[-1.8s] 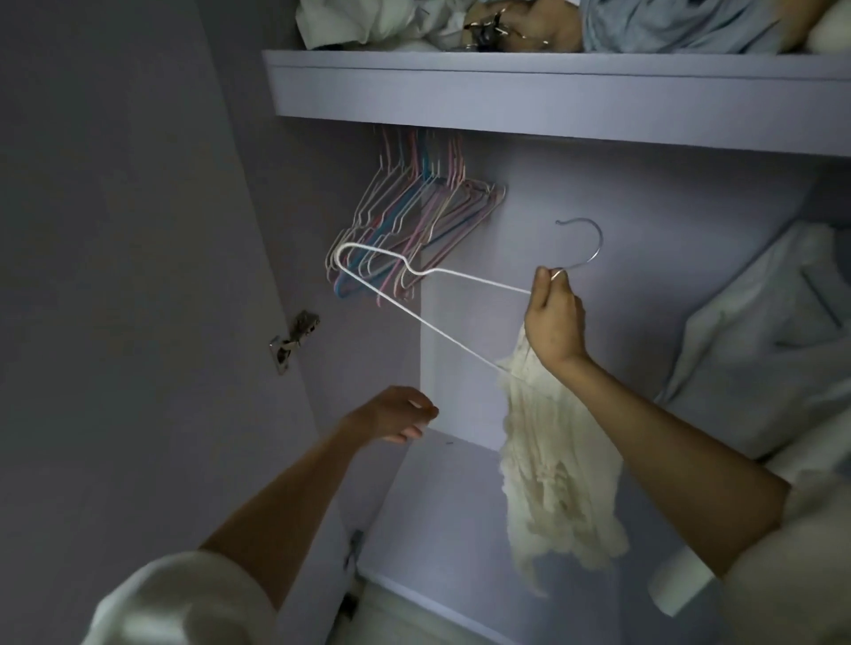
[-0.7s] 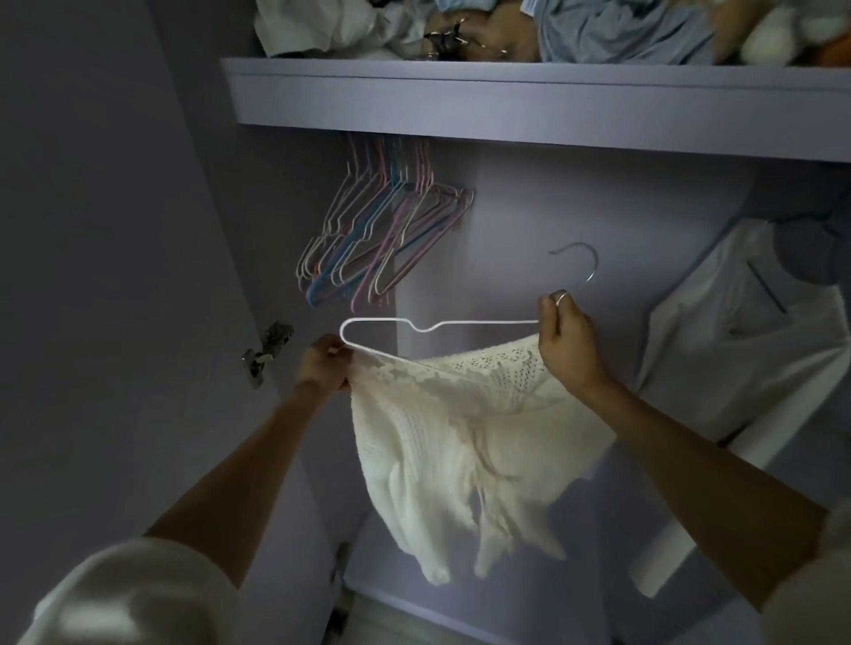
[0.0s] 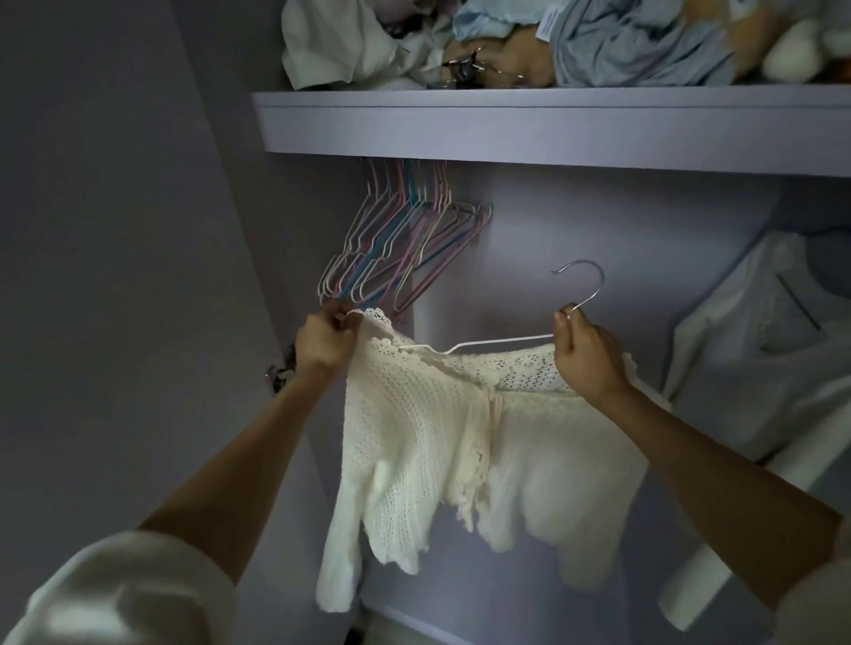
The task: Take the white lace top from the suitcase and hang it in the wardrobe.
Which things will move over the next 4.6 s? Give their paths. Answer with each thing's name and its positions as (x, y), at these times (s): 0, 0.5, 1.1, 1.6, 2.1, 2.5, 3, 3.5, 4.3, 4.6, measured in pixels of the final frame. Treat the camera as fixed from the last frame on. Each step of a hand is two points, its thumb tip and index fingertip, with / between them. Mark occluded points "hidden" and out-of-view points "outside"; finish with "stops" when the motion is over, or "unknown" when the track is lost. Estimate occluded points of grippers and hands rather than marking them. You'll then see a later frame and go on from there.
white lace top: (481, 446) (458, 445) (480, 442) (486, 442) (472, 429) (466, 419) (467, 429) (482, 448) (487, 452) (495, 453)
white wire hanger: (552, 346) (545, 336) (511, 348) (531, 318) (485, 301) (462, 293) (482, 298) (489, 314) (500, 309) (515, 309)
left hand: (353, 309)/(353, 308) (352, 324)/(341, 333) (404, 291)/(388, 299) (435, 338)/(429, 314) (382, 305)/(388, 307) (359, 303)/(367, 306) (377, 297)/(381, 314) (365, 311)/(369, 293) (361, 322)/(364, 298) (386, 327)/(396, 319)
right hand: (559, 313)/(561, 317) (559, 309)/(559, 317) (509, 314)/(514, 318) (536, 283)/(537, 297) (586, 330)/(571, 314) (607, 316)/(595, 313) (557, 335)/(552, 323) (585, 329)/(579, 340) (593, 327)/(588, 338) (609, 326)/(603, 333)

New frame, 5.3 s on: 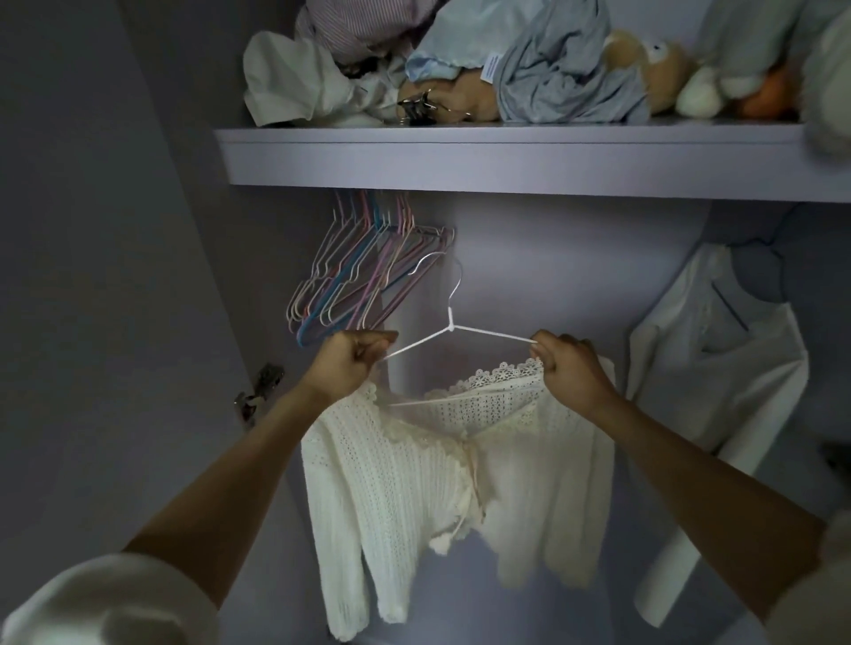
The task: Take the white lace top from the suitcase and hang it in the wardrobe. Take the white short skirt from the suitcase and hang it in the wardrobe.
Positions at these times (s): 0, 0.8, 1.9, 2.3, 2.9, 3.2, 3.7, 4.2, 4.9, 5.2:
white lace top: (459, 472) (473, 481) (677, 367) (672, 390) (682, 381) stops
white wire hanger: (452, 343) (483, 344) (763, 284) (786, 271) hidden hidden hidden hidden hidden hidden
left hand: (381, 344)/(386, 332) (385, 358)/(387, 353) (627, 232)/(655, 154) (595, 252)/(634, 172) (396, 510)/(391, 450) outside outside outside outside outside
right hand: (541, 343)/(539, 352) (595, 376)/(595, 375) (780, 322)/(782, 320) (772, 341)/(796, 319) (473, 500)/(461, 480) outside outside outside outside outside

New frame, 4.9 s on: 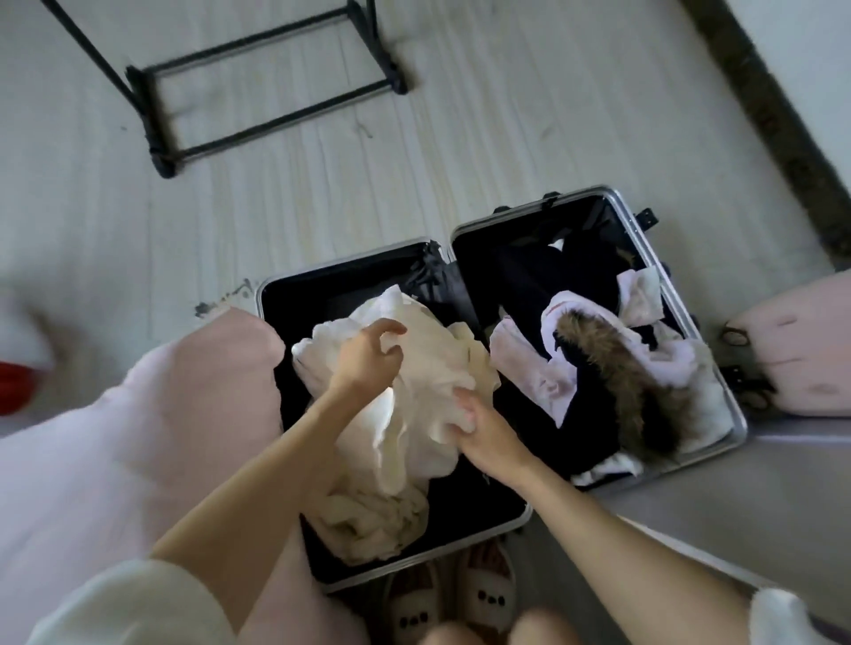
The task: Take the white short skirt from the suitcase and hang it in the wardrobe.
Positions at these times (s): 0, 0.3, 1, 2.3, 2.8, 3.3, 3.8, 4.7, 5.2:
white short skirt: (399, 386) (409, 428) hidden hidden hidden hidden hidden hidden hidden
left hand: (389, 348)/(404, 333) (419, 233)/(440, 202) unknown
right hand: (440, 424)/(452, 387) (419, 439)/(501, 305) unknown

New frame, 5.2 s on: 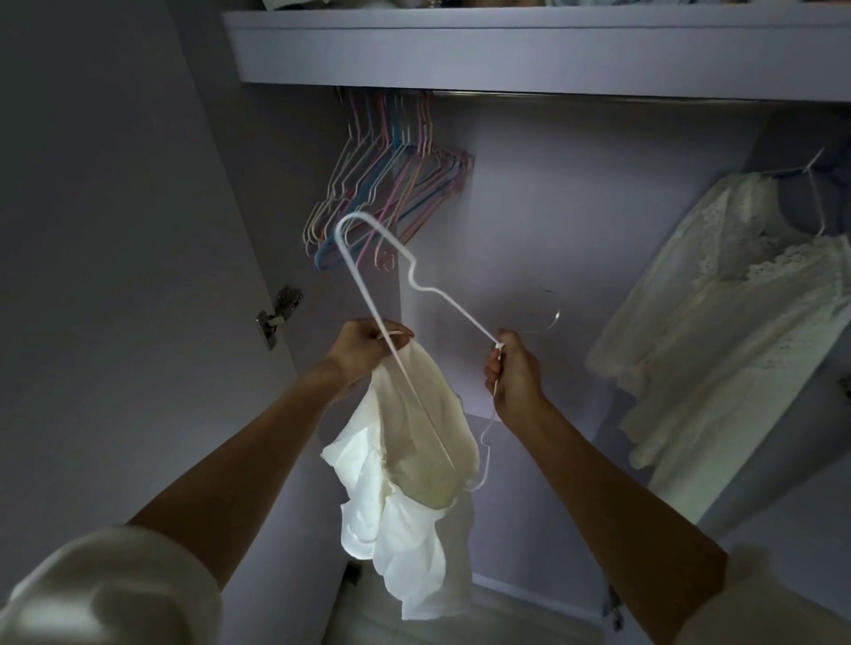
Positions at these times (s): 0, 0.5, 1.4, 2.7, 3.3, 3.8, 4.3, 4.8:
white short skirt: (403, 485) (392, 485) (414, 409) (430, 433) (443, 423) (526, 440) (668, 353) (701, 326)
white wire hanger: (476, 352) (466, 345) (495, 329) (468, 327) (446, 298) (511, 300) (724, 194) (766, 184)
left hand: (404, 338)/(408, 330) (385, 322)/(394, 320) (316, 267)/(318, 267) (404, 298)/(407, 288) (379, 290)/(371, 306) (462, 286)/(457, 261) (623, 180)/(649, 95) (670, 144)/(689, 47)
right hand: (494, 334)/(500, 354) (488, 339)/(489, 348) (503, 331)/(496, 345) (476, 295)/(477, 314) (541, 330)/(544, 340) (628, 335)/(631, 343) (792, 274)/(789, 290) (807, 252)/(799, 262)

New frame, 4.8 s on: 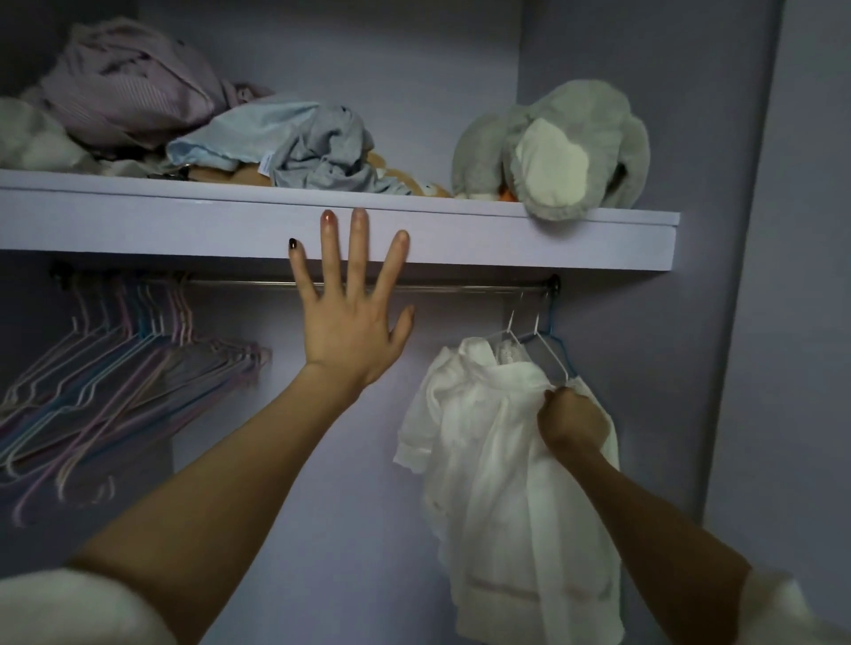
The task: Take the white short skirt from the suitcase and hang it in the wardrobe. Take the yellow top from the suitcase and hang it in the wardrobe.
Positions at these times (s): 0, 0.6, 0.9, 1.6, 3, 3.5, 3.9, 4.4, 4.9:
left hand: (411, 305)/(393, 226) (354, 380)/(350, 307) (174, 635)/(180, 541) unknown
right hand: (559, 391)/(560, 403) (516, 439)/(522, 410) outside/(345, 639) unknown

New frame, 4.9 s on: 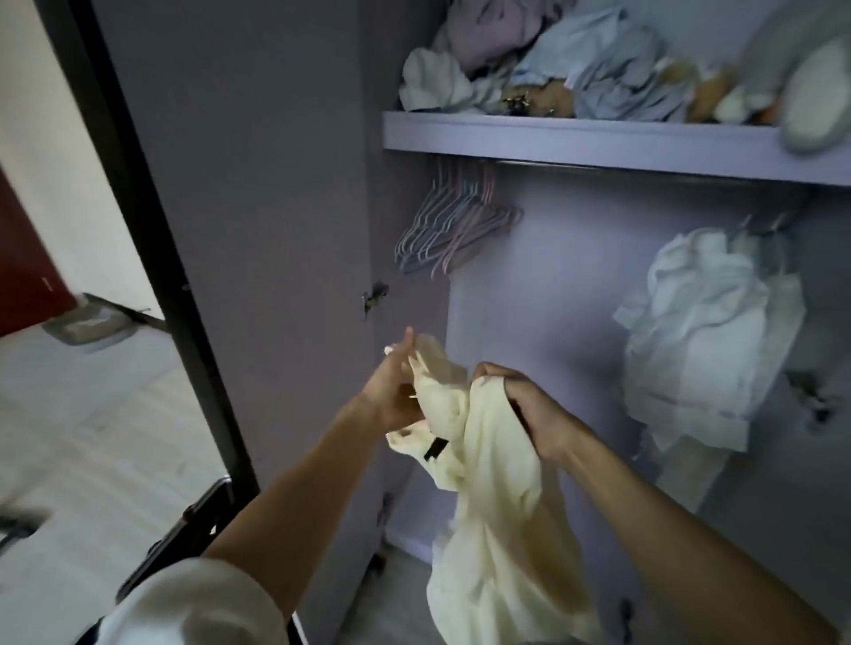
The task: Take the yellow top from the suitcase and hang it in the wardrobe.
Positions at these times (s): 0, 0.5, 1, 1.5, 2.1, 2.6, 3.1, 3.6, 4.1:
pale yellow top: (495, 499) (450, 342) (399, 297) (416, 300) (432, 306) (441, 314) (436, 344) (426, 392) (444, 404)
pink hanger: hidden hidden (474, 203) (478, 213) (534, 213) (534, 230) (512, 314) (515, 364) (511, 292)
left hand: (421, 335)/(448, 367) (448, 227)/(453, 231) (409, 220)/(416, 238) (397, 235)/(402, 249) (431, 238)/(431, 247) (446, 256)/(450, 268) (440, 284)/(453, 284) (459, 313)/(447, 315) (451, 312)/(448, 311)
right hand: (475, 389)/(488, 396) (496, 328)/(493, 322) (489, 273)/(479, 272) (449, 245)/(448, 242) (494, 243)/(491, 243) (527, 272)/(517, 263) (513, 362)/(515, 355) (531, 355)/(532, 365) (568, 283)/(543, 297)

